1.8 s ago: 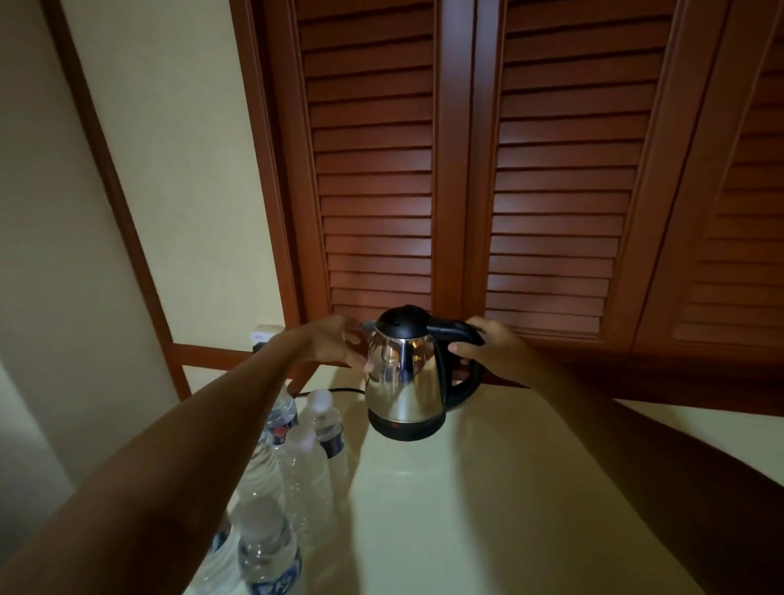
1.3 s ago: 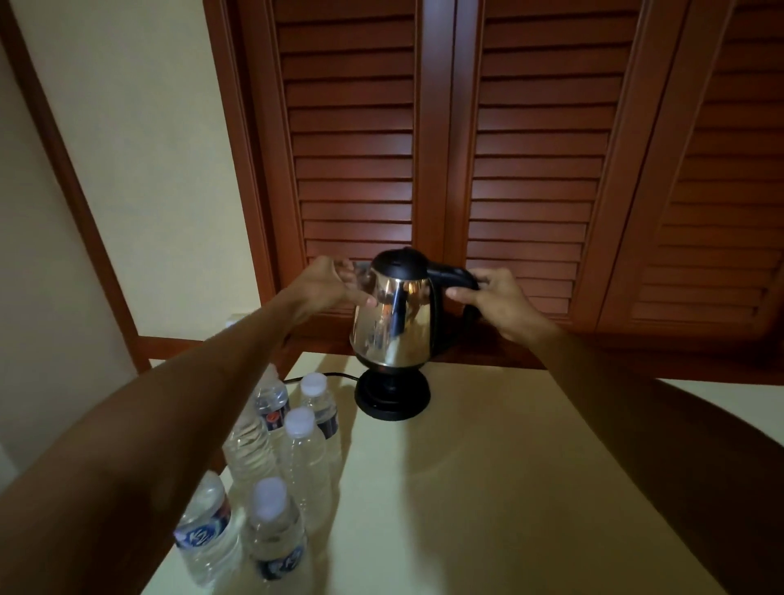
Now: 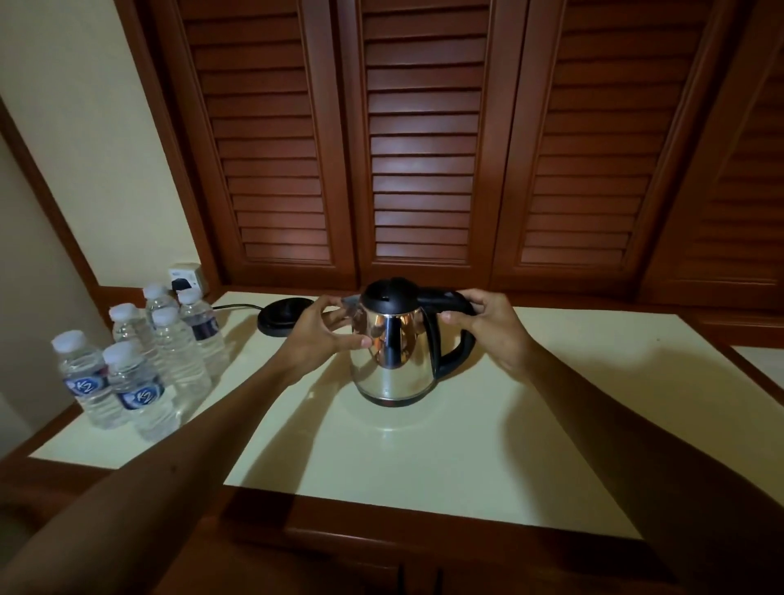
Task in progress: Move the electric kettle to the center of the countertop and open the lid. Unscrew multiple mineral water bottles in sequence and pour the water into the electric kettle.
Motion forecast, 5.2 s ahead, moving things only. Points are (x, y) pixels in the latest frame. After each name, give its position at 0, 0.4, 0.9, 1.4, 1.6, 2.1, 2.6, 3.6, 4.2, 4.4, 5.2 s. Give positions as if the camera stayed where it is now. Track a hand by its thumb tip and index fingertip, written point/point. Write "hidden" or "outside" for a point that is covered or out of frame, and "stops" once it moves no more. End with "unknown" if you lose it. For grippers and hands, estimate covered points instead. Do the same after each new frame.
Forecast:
stainless steel electric kettle: (396, 345) (394, 346) (386, 336) (388, 332) stops
clear water bottle with blue label: (143, 395) (143, 395) (143, 395) (143, 395) (143, 395) (143, 395) (143, 395) (193, 388) (205, 388) (211, 388) (303, 363)
white bottle cap: (121, 353) (121, 353) (121, 353) (121, 353) (121, 353) (121, 353) (121, 353) hidden (190, 346) (194, 345) (398, 410)
left hand: (367, 349)/(350, 310) (375, 360)/(358, 312) (372, 346)/(360, 304) (376, 341)/(360, 300) (374, 338)/(358, 297) (350, 357)/(328, 324) (119, 434)/(95, 410) (196, 408)/(192, 374) (203, 410)/(209, 374) (206, 411)/(216, 376) (306, 383)/(305, 354)
right hand: (443, 318)/(442, 300) (394, 277)/(412, 295) (369, 274)/(399, 285) (439, 251)/(428, 262) (456, 264)/(441, 274) (433, 328)/(439, 326) (172, 379)/(180, 370) (141, 341)/(156, 350) (164, 358)/(169, 345) (174, 358)/(164, 345) (383, 426)/(384, 410)

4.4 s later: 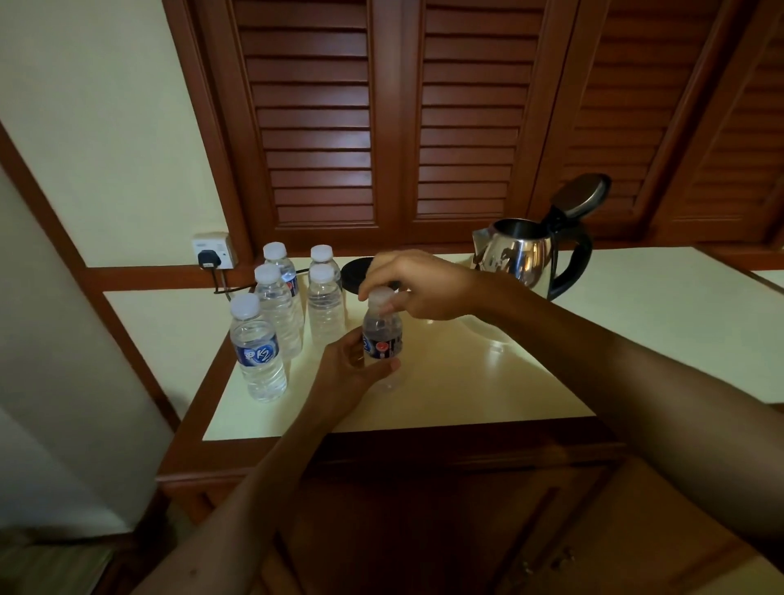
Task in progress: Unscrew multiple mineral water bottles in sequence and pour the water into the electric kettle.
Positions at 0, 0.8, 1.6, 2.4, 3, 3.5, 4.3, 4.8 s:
clear water bottle with blue label: (382, 342) (453, 310) (460, 282) (468, 225) (477, 217) stops
white bottle cap: (381, 297) (544, 342) hidden (542, 350) stops
left hand: (397, 362)/(384, 330) (469, 327)/(451, 301) (483, 293)/(449, 270) (473, 246)/(467, 211) (481, 240)/(477, 201) (479, 234)/(475, 192) stops
right hand: (379, 309)/(358, 299) (542, 357)/(535, 343) (569, 339)/(563, 327) (575, 336)/(566, 333) stops

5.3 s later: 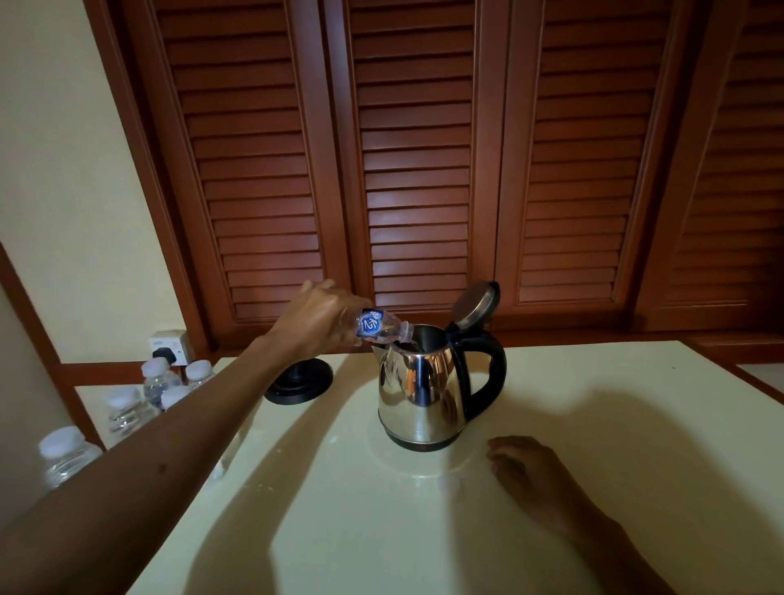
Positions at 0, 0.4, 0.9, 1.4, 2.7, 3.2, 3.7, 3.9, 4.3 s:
clear water bottle with blue label: (366, 323) (370, 322) (372, 321) (376, 319) (351, 446) (351, 450) stops
white bottle cap: (450, 485) (450, 485) (450, 485) (450, 485) (380, 395) (350, 404) stops
left hand: (364, 336)/(370, 306) (364, 336)/(376, 296) (357, 335)/(379, 298) (358, 330)/(380, 295) (372, 475)/(358, 434) stops
right hand: (495, 465)/(484, 461) (495, 465)/(484, 461) (496, 466)/(484, 462) (497, 465)/(485, 461) (375, 405)/(370, 382) (354, 407)/(335, 393) (336, 414)/(343, 404) (332, 408)/(360, 408) (339, 417)/(352, 407)

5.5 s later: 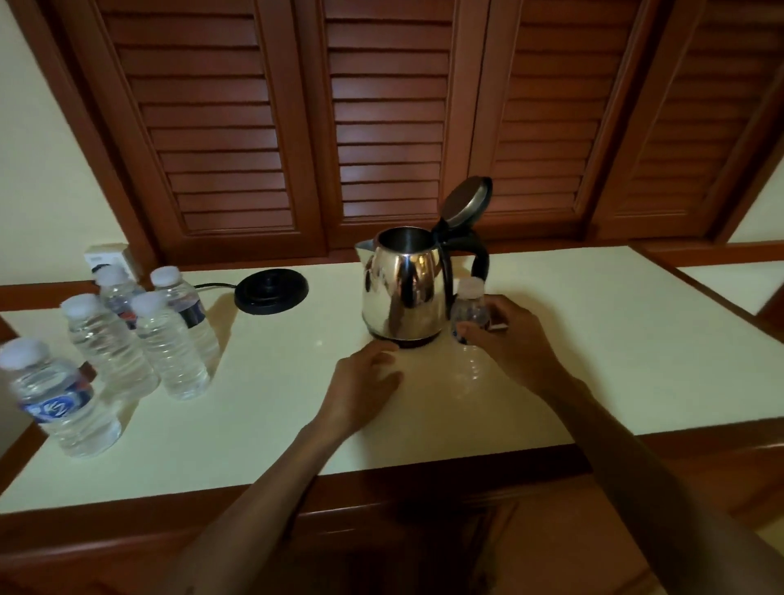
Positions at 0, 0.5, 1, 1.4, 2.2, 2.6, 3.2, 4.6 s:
clear water bottle with blue label: (470, 328) (648, 276) (660, 235) (648, 223) stops
clear water bottle with blue label: (59, 402) (59, 402) (59, 402) (59, 402) (59, 402) (59, 402) (59, 402) (318, 376)
white bottle cap: (470, 287) (664, 242) (677, 206) (664, 194) stops
white bottle cap: (21, 355) (21, 355) (21, 355) (21, 355) (21, 355) (21, 355) (21, 355) (316, 324)
left hand: (398, 374)/(396, 349) (571, 312)/(565, 294) (585, 278)/(558, 272) (587, 276)/(551, 270) (578, 293)/(556, 289) (521, 370)/(506, 346) (187, 456)/(193, 452) (336, 412)/(317, 360)
right hand: (457, 327)/(466, 306) (628, 285)/(639, 263) (644, 257)/(656, 239) (631, 250)/(641, 239) (615, 289)/(621, 282) (537, 344)/(538, 339) (284, 423)/(301, 392) (284, 326)/(310, 328)

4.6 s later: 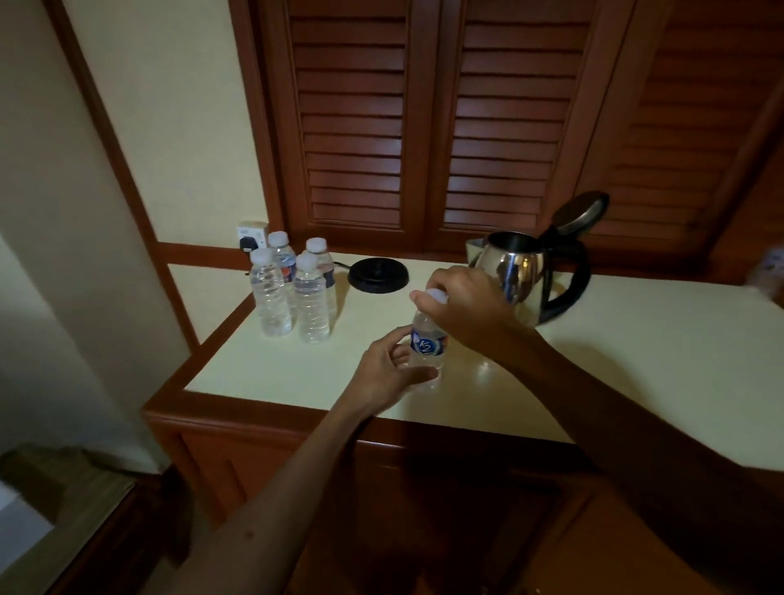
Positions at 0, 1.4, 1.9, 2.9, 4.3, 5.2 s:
clear water bottle with blue label: (428, 341) (456, 333) (455, 335) (460, 275) (466, 225) (467, 224)
white bottle cap: (435, 297) (460, 290) (506, 304) hidden (519, 367) (519, 367)
left hand: (438, 374)/(425, 330) (460, 361)/(452, 327) (459, 361)/(451, 324) (464, 299)/(450, 272) (453, 245)/(461, 209) (454, 239)/(466, 203)
right hand: (414, 291)/(430, 299) (454, 298)/(460, 298) (499, 317)/(494, 297) (532, 383)/(538, 348) stops

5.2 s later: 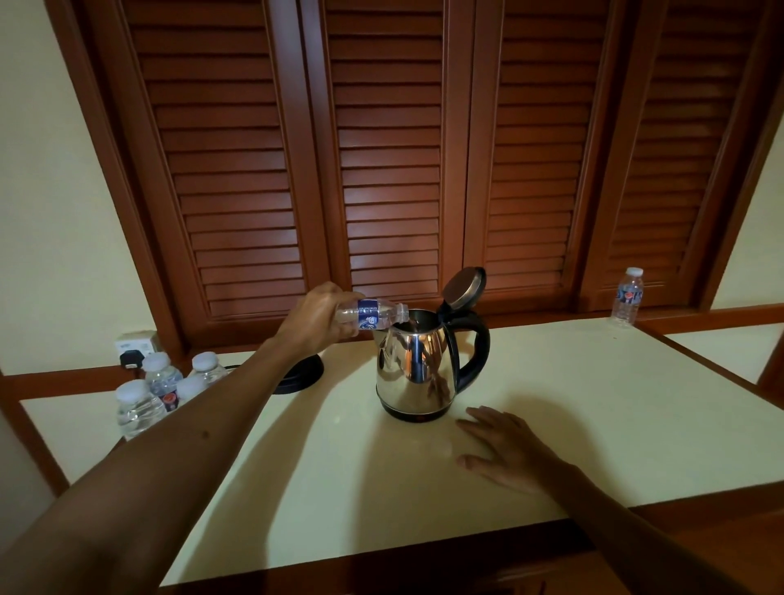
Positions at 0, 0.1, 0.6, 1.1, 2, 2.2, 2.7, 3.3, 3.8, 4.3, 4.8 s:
clear water bottle with blue label: (364, 315) (365, 314) (366, 312) (368, 311) (367, 306) (367, 305) (373, 303) (375, 309) (375, 348) (395, 411) (415, 421)
white bottle cap: (446, 449) (446, 449) (446, 449) (446, 449) (446, 449) (446, 449) (446, 449) (446, 449) (446, 449) (451, 433) (417, 377)
left hand: (356, 329)/(361, 292) (355, 329)/(361, 292) (357, 327)/(364, 288) (356, 324)/(366, 286) (352, 319)/(367, 284) (352, 317)/(369, 282) (356, 308)/(377, 279) (363, 324)/(372, 287) (384, 371)/(365, 344) (411, 432)/(391, 406) (427, 444)/(410, 415)
right hand: (458, 459)/(458, 416) (459, 458)/(458, 416) (458, 458)/(459, 416) (457, 458)/(458, 415) (458, 456)/(459, 415) (458, 456)/(459, 415) (458, 455)/(458, 414) (457, 455)/(458, 413) (459, 455)/(460, 416) (442, 431)/(446, 433) (420, 380)/(401, 365)

